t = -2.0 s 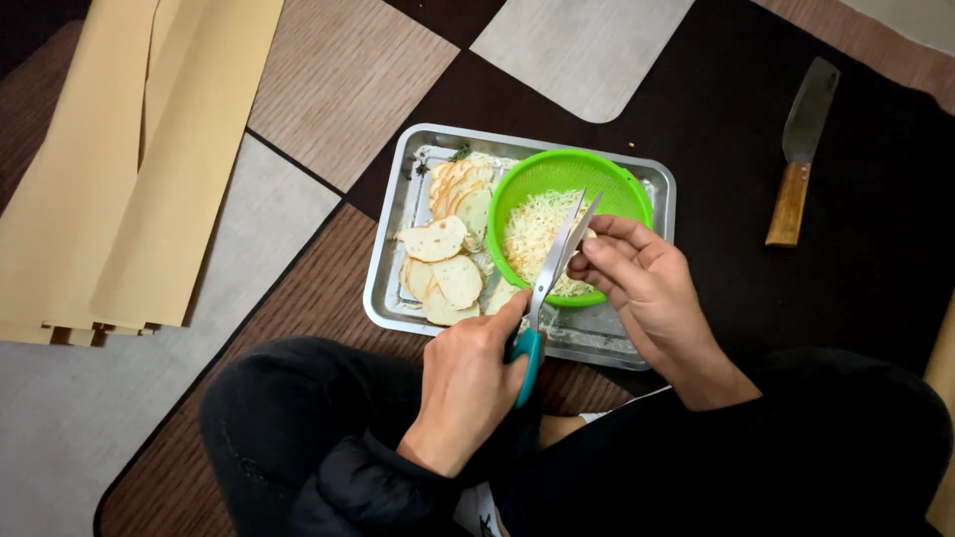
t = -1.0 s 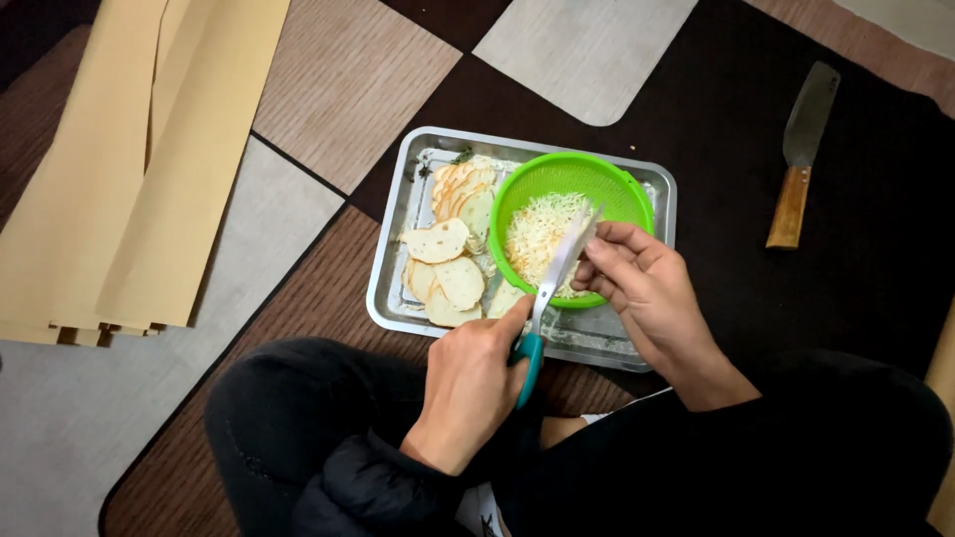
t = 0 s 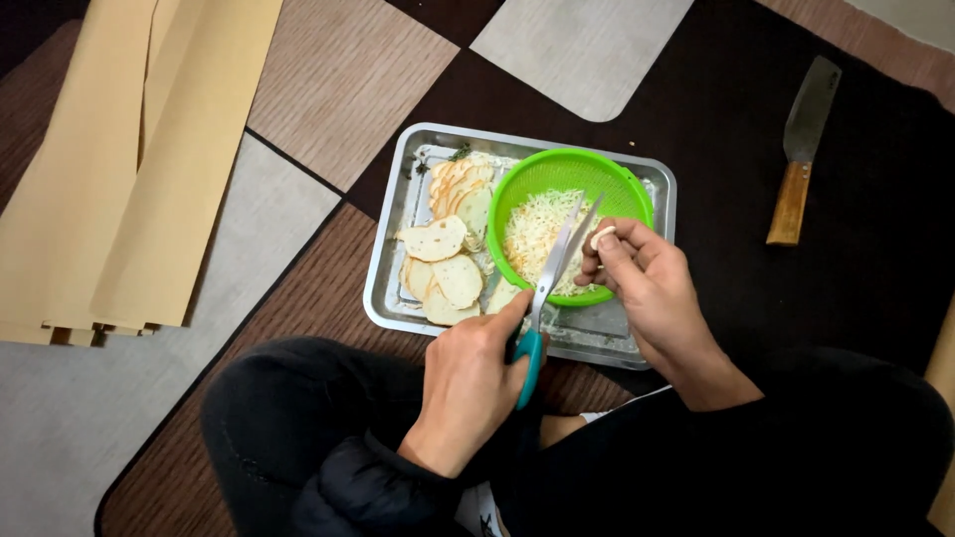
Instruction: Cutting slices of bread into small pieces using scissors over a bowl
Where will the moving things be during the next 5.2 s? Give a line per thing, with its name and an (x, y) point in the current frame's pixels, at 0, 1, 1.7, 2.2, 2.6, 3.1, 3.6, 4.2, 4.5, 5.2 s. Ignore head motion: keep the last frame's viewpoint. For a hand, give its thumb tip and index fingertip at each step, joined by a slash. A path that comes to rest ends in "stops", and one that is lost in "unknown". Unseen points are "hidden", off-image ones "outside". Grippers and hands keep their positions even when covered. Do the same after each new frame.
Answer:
small piece of sliced bread: (601, 236) (601, 228) (599, 246) (597, 228) (589, 242) (580, 248) stops
right hand: (603, 242)/(588, 236) (600, 242)/(587, 235) (606, 235)/(597, 245) (598, 242)/(591, 234) (597, 241)/(587, 235) (586, 252)/(579, 242) (583, 252)/(571, 245) (583, 253)/(573, 247) stops

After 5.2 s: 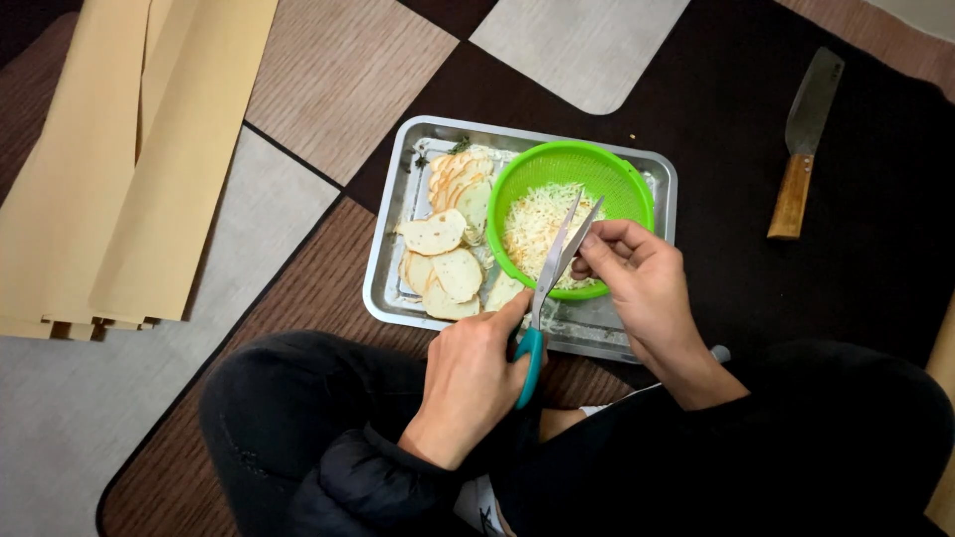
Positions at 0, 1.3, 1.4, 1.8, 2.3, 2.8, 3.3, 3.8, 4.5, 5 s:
right hand: (586, 245)/(579, 239) (579, 249)/(568, 247) (586, 247)/(573, 241) (585, 247)/(570, 241) (583, 247)/(565, 243) (577, 252)/(561, 249) (575, 253)/(565, 253) (588, 239)/(576, 236) (583, 244)/(566, 238) (581, 248)/(565, 243)

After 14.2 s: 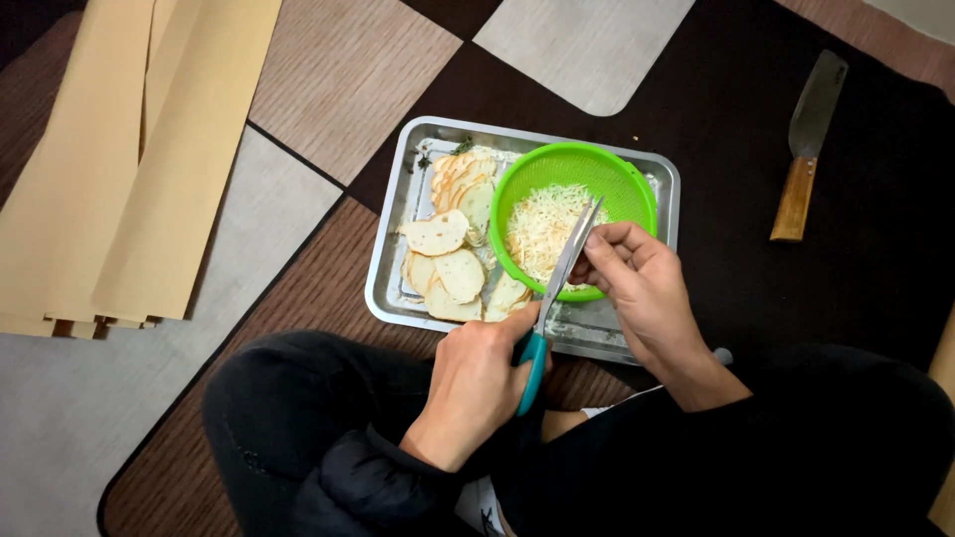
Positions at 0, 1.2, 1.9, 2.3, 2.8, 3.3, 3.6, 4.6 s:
left hand: (538, 362)/(544, 318) (540, 354)/(536, 303) (536, 354)/(535, 313) (536, 357)/(538, 316) (534, 360)/(545, 319) (536, 351)/(533, 301) stops

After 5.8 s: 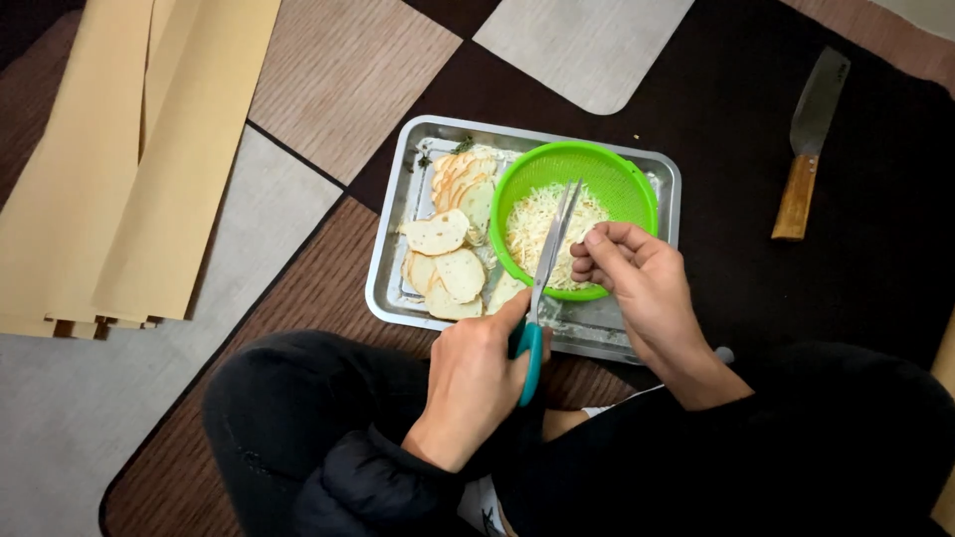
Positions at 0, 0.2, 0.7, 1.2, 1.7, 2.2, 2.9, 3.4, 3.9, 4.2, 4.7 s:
left hand: (541, 343)/(535, 295) (541, 347)/(532, 295) (546, 356)/(537, 309) (543, 357)/(543, 314) (532, 361)/(541, 316) (549, 350)/(540, 304) (548, 355)/(545, 310) (541, 358)/(547, 314) (540, 359)/(547, 323) (546, 357)/(549, 318) (546, 353)/(542, 305)

